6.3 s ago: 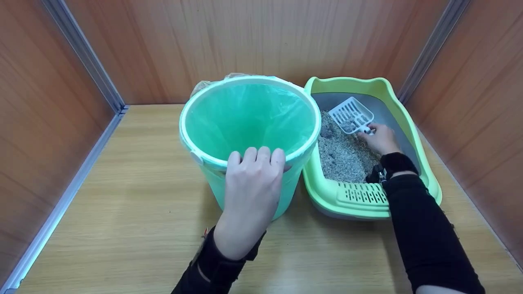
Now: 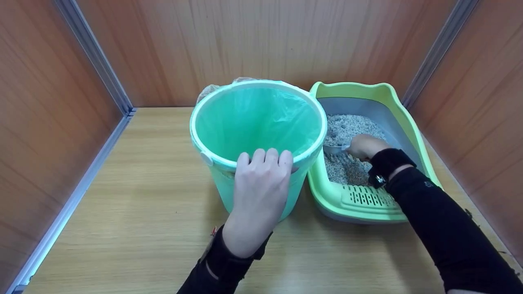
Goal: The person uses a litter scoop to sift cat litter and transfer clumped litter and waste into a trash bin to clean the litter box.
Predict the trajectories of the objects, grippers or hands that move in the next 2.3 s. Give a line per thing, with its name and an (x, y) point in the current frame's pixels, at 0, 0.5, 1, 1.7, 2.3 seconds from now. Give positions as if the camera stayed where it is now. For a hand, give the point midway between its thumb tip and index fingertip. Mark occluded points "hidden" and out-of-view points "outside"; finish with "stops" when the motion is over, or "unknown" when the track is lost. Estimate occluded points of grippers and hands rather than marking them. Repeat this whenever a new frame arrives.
pale blue slotted litter scoop: hidden (334, 143) (334, 139) (347, 123) (360, 106)

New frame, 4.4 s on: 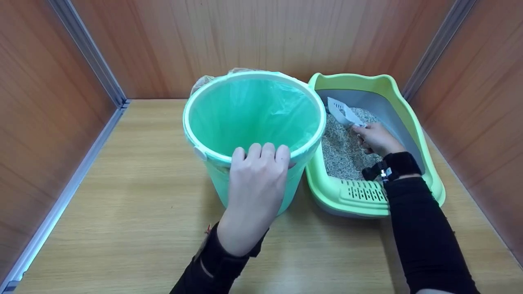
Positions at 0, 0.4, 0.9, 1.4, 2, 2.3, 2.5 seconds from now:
pale blue slotted litter scoop: (344, 114) (346, 112) (345, 112) (346, 112) (352, 98) (360, 79) (360, 64)
right hand: (349, 132) (351, 132) (350, 132) (350, 132) (359, 118) (370, 100) (372, 87)

